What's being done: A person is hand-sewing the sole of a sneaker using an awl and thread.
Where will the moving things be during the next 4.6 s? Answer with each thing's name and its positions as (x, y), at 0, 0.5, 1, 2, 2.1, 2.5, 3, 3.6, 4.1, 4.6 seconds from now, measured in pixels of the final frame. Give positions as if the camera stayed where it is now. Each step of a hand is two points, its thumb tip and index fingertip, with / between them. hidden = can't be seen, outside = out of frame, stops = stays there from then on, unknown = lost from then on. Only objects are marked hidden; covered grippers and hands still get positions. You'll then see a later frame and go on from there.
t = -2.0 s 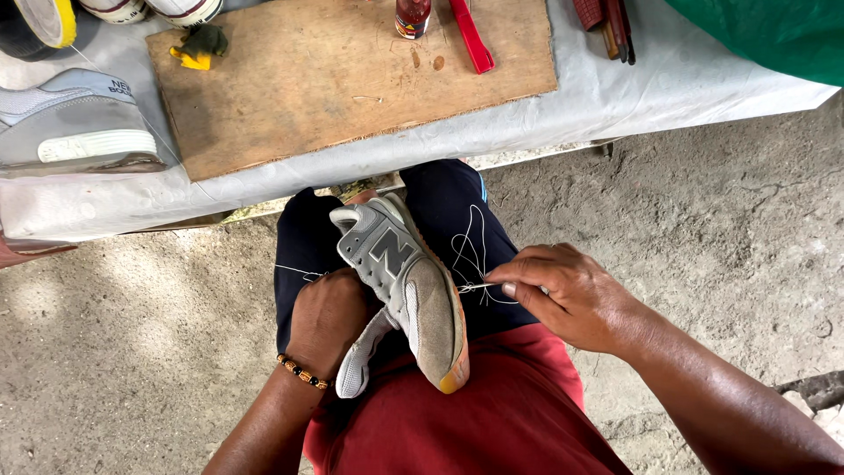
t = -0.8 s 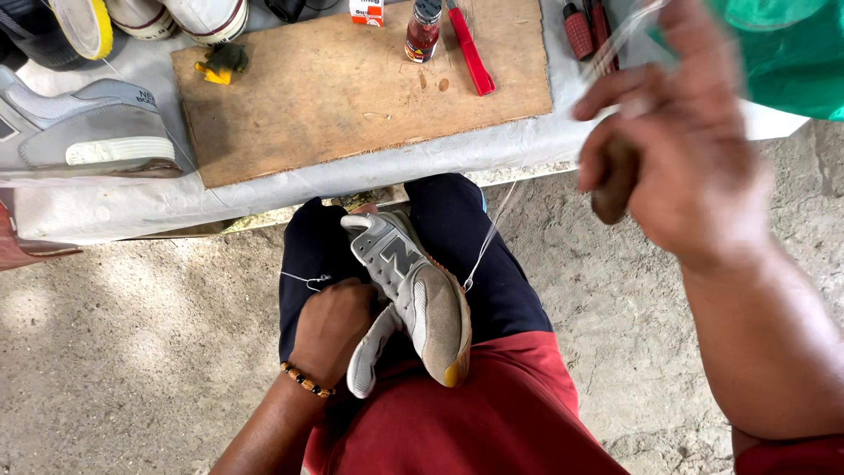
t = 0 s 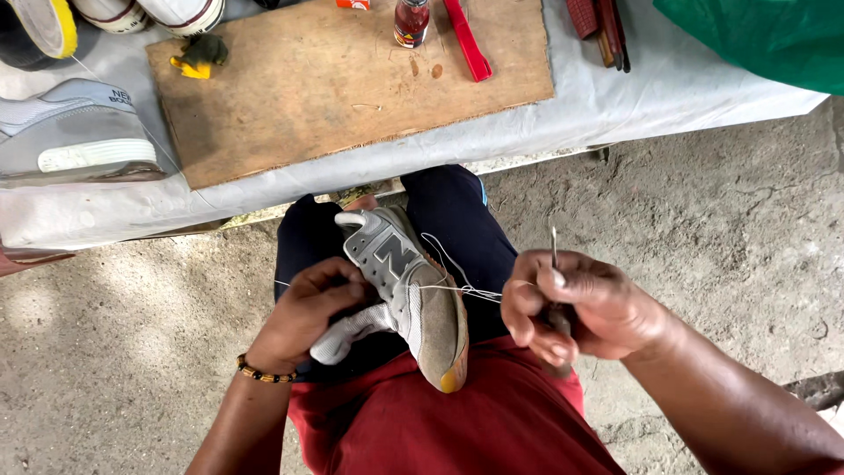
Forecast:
sewing awl: (557, 290) (481, 285) (471, 293) (474, 238) (483, 242) (495, 307) (511, 328) (511, 330) (507, 322) (496, 326)
white thread: (462, 286) (450, 254) (440, 256) (432, 293) stops
left hand: (364, 291)/(363, 284) (380, 306)/(375, 309) (336, 291)/(313, 316) (369, 247)/(393, 260) (413, 290)/(426, 276) (430, 332)/(435, 304) (421, 343)/(430, 305) (425, 344)/(433, 308) (445, 340)/(455, 323) (451, 340)/(451, 323)
right hand: (543, 269)/(537, 307) (437, 331)/(474, 297) (439, 327)/(485, 316) (453, 241)/(459, 246) (461, 243)/(489, 259) (498, 325)/(459, 286) (526, 347)/(486, 312) (526, 346)/(484, 317) (527, 334)/(489, 314) (510, 335)/(473, 318)

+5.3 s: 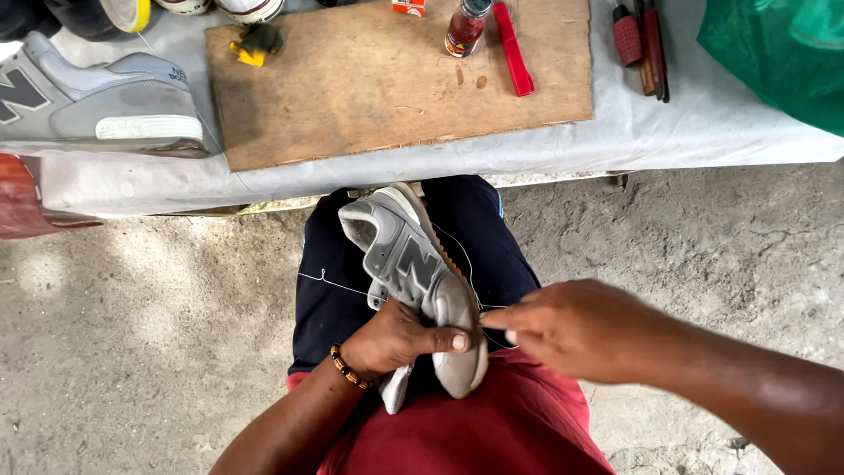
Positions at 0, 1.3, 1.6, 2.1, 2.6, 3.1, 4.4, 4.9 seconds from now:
grey New Balance sneaker: (425, 286) (446, 295) (446, 296) (435, 298) (432, 297) (431, 295) (432, 292) (453, 309)
sewing awl: (508, 323) (544, 312) (538, 313) (533, 315) (541, 327) (548, 326) (568, 313) (589, 288)
white thread: (470, 277) (500, 278) (498, 278) (504, 283) (510, 295) (518, 296) (538, 302) (561, 294)
left hand: (473, 340)/(476, 319) (446, 296)/(449, 300) (441, 332)/(445, 327) (439, 332)/(449, 323) (444, 300)/(445, 284) (392, 276)/(387, 276) (385, 279)/(367, 279) (468, 281)/(468, 264)
right hand: (508, 342)/(476, 326) (540, 310)/(511, 303) (548, 320)/(517, 305) (507, 328)/(542, 326) (530, 299)/(519, 332) (540, 314)/(524, 331) (563, 309)/(540, 313) (590, 283)/(547, 279)

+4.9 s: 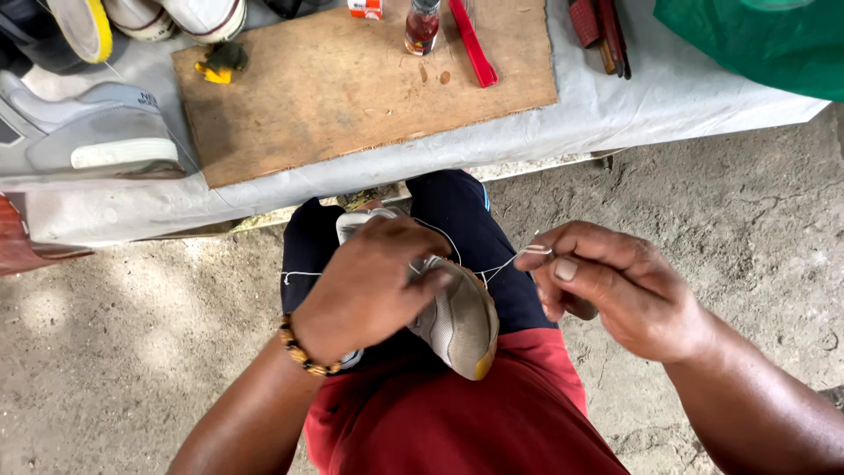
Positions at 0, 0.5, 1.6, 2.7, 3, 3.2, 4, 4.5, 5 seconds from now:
grey New Balance sneaker: (435, 303) (415, 305) (402, 299) (414, 300) (417, 299) (413, 299) stops
sewing awl: (559, 269) (583, 259) hidden (486, 287) (512, 287) (486, 288) (485, 301) (482, 300) (527, 243)
white thread: (493, 272) (478, 261) (461, 262) (430, 272) (460, 286) (457, 283) (456, 277) stops
left hand: (447, 275)/(447, 258) (454, 311)/(463, 295) (326, 276)/(339, 263) (397, 299)/(407, 310) (390, 305)/(389, 333) (341, 294)/(339, 319) (358, 295)/(330, 309) (320, 281)/(303, 302) (330, 262)/(322, 270)
right hand: (560, 265)/(519, 265) (597, 266)/(547, 238) (566, 200)/(587, 140) (452, 282)/(446, 289) (483, 301)/(478, 272) (452, 325)/(480, 313) (450, 330)/(479, 324) (452, 331)/(486, 327) (496, 249)/(492, 227)

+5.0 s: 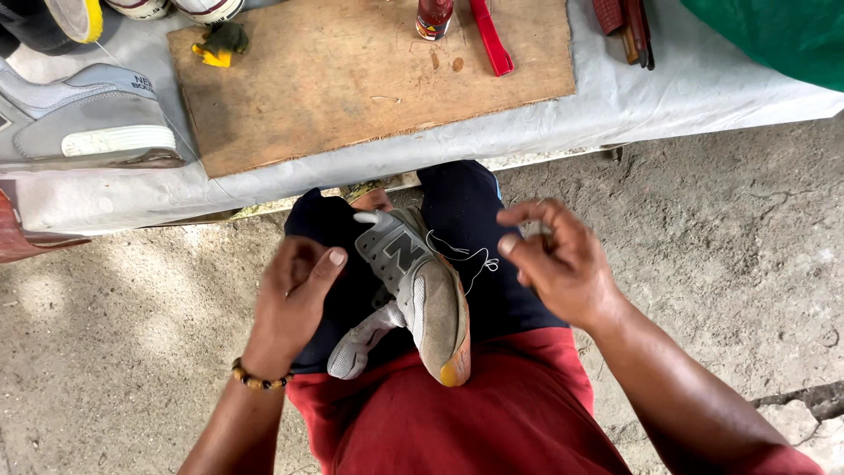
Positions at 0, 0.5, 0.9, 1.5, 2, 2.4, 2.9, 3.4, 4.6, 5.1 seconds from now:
grey New Balance sneaker: (417, 288) (418, 290) (413, 291) (414, 290) (422, 286) (418, 286) (419, 290) (419, 288) (432, 285) (436, 286)
sewing awl: (541, 237) (517, 258) (524, 325) (526, 328) (525, 315) (515, 315) (511, 317) (511, 316) (548, 291) (554, 291)
white thread: (483, 264) (483, 264) (483, 264) (483, 264) (483, 264) (483, 264) (483, 264) (483, 264) (321, 274) (326, 279)
left hand: (336, 251)/(328, 259) (428, 344)/(442, 300) (421, 348)/(442, 300) (423, 342)/(443, 296) (456, 332)/(467, 313) (461, 330)/(461, 327) (460, 330)/(449, 333) (450, 331)/(456, 309) (420, 297)/(428, 290) (421, 304)/(429, 295)
right hand: (508, 243)/(505, 220) (516, 273)/(508, 244) (533, 345)/(491, 306) (535, 344)/(496, 314) (559, 326)/(511, 309) (532, 321)/(485, 310) (528, 324)/(480, 311) (529, 317)/(481, 310) (542, 302)/(508, 293) (545, 302)/(512, 292)

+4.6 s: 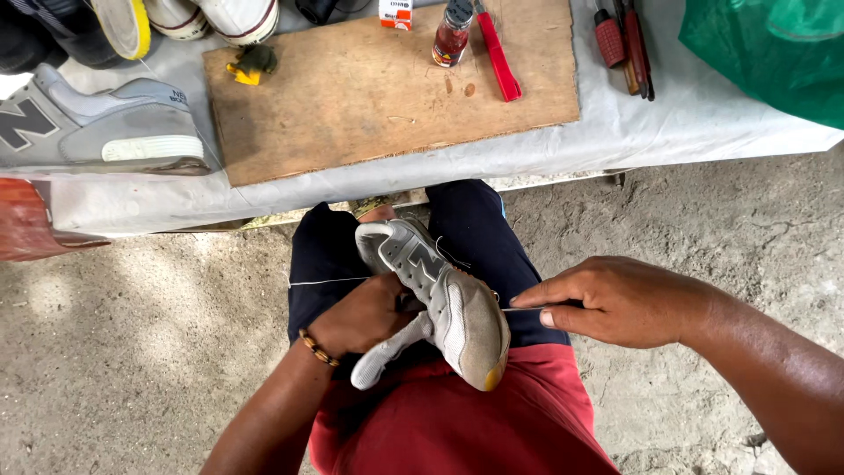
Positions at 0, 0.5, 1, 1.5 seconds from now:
white thread: (336, 280) (340, 284) (370, 283) (325, 273)
left hand: (425, 309)/(433, 303) (427, 316)/(435, 308) (350, 279)/(356, 282) (406, 295)/(407, 299)

